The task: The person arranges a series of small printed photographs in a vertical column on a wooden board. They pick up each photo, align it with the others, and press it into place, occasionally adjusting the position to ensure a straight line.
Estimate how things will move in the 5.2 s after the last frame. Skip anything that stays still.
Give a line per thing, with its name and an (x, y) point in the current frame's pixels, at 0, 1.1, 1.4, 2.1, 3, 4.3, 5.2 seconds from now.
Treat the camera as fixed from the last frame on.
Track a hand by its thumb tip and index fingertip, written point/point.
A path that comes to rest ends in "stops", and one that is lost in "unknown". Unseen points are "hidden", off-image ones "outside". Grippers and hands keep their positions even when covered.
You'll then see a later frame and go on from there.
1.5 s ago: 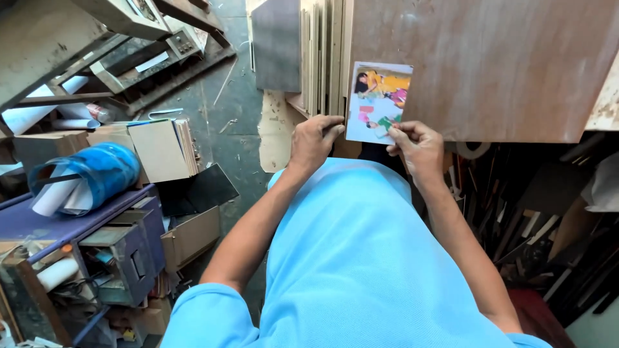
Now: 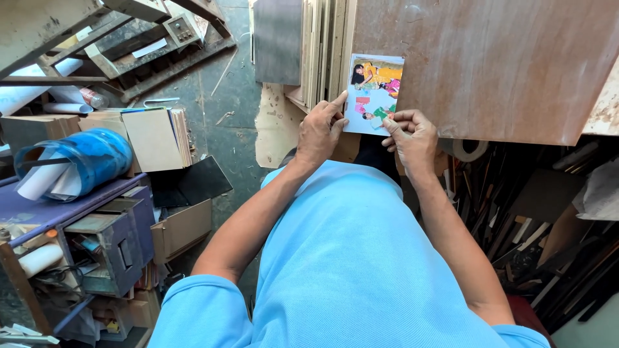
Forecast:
photo of woman in yellow and child in green: (374, 95) (378, 96) (378, 102) (381, 101) (382, 100) stops
left hand: (346, 123)/(348, 91) (353, 136)/(351, 95) (360, 141)/(356, 95) (362, 140)/(355, 95) (362, 144)/(353, 94) (360, 142)/(359, 98) (360, 141)/(360, 98)
right hand: (386, 119)/(392, 118) (389, 121)/(397, 122) (393, 123)/(401, 124) (382, 139)/(402, 129) (395, 140)/(399, 134) (399, 134)/(401, 132) (397, 131)/(404, 127)

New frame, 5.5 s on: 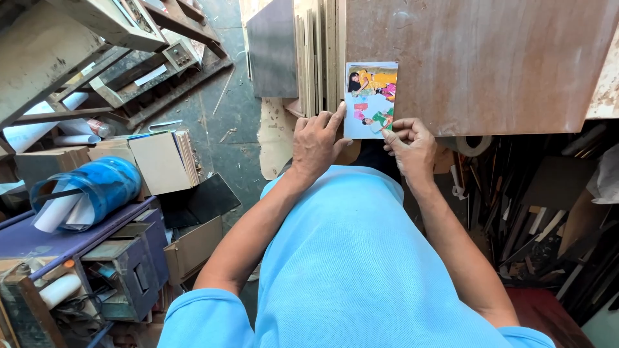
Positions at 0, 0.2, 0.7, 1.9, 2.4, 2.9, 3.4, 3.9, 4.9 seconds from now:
photo of woman in yellow and child in green: (370, 101) (370, 100) (371, 101) (373, 103) (375, 104) (374, 104) (370, 103) (359, 113) (359, 113)
photo of three people, one in pink shirt: hidden hidden hidden hidden hidden hidden hidden outside (369, 20)
left hand: (349, 144)/(344, 102) (350, 144)/(344, 103) (351, 146)/(343, 104) (363, 75)/(345, 82) (364, 77)/(345, 84) (392, 73)/(348, 19) (377, 132)/(358, 58) (366, 143)/(332, 75) (342, 48)/(338, 48)
right hand: (384, 131)/(393, 125) (384, 130)/(393, 126) (384, 130)/(393, 127) (385, 130)/(395, 131) (387, 130)/(397, 131) (386, 130)/(397, 134) (451, 72)/(445, 77) outside (384, 53)/(390, 54)

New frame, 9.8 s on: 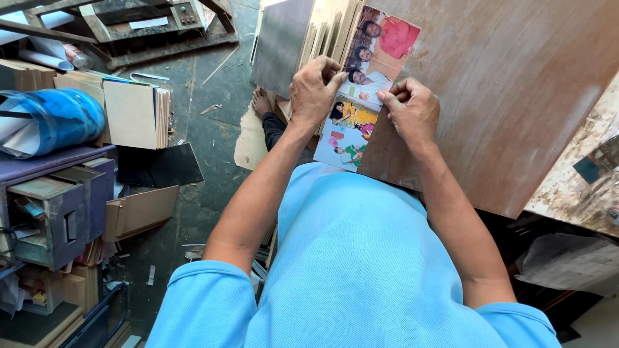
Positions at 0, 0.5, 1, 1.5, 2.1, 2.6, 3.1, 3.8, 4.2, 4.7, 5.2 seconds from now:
photo of three people, one in pink shirt: (378, 59) (374, 60) (374, 65) (376, 66) (375, 68) (375, 69) (371, 74) (371, 78) stops
left hand: (345, 75)/(337, 72) (342, 90)/(335, 79) (342, 92)/(338, 82) (342, 92)/(338, 85) (344, 95)/(340, 87) (357, 104)/(337, 60) (350, 101)/(350, 75) (395, 50)/outside (387, 9)/outside outside outside
right hand: (380, 93)/(389, 96) (379, 95)/(389, 99) (382, 98)/(392, 102) (382, 98)/(392, 104) (383, 102)/(393, 106) (383, 102)/(393, 105) (382, 104)/(392, 108) (382, 104)/(393, 108) (391, 103)/(395, 108) (417, 100)/(415, 105) (449, 62)/(445, 68)

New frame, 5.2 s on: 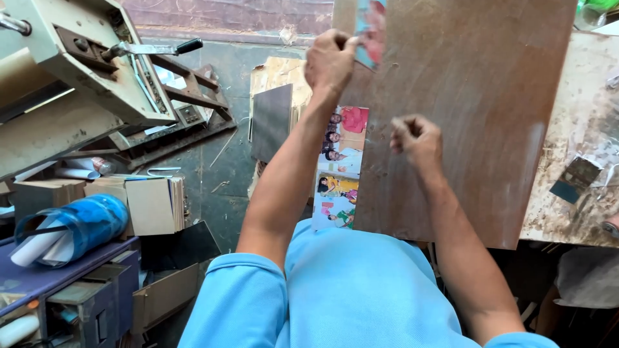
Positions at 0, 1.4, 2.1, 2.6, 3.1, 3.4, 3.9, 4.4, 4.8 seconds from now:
family photo with light blue background: (369, 31) (355, 59) stops
left hand: (354, 41)/(350, 45) (332, 89)/(327, 88) (332, 95)/(324, 84) (324, 97)/(324, 92) (327, 100)/(325, 94) (341, 102)/(321, 85) (358, 106)/(322, 78) (345, 101)/(323, 78) (325, 96)/(326, 84)
right hand: (396, 121)/(395, 124) (366, 87)/(373, 86) (365, 87)/(372, 85) (366, 88)/(373, 87) (365, 89)/(373, 88) (363, 89)/(372, 88) (363, 93)/(373, 90) (362, 96)/(374, 92) (361, 95)/(379, 83)

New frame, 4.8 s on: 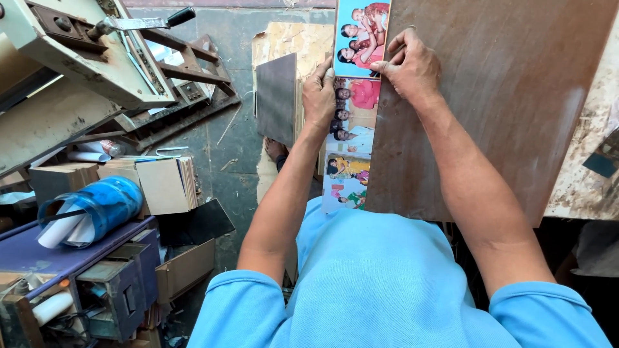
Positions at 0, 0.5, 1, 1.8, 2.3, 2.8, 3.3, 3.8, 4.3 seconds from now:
left hand: (331, 69)/(332, 55) (336, 8)/(326, 0) (345, 1)/outside (347, 4)/outside (339, 68)/(337, 57) (339, 69)/(338, 63) (341, 58)/(330, 46) (388, 10)/outside outside
right hand: (372, 67)/(392, 52) (375, 67)/(396, 53) (374, 67)/(394, 54) (373, 66)/(392, 56) (372, 67)/(390, 56) (373, 68)/(392, 58) (372, 67)/(391, 61) (375, 63)/(391, 58) outside

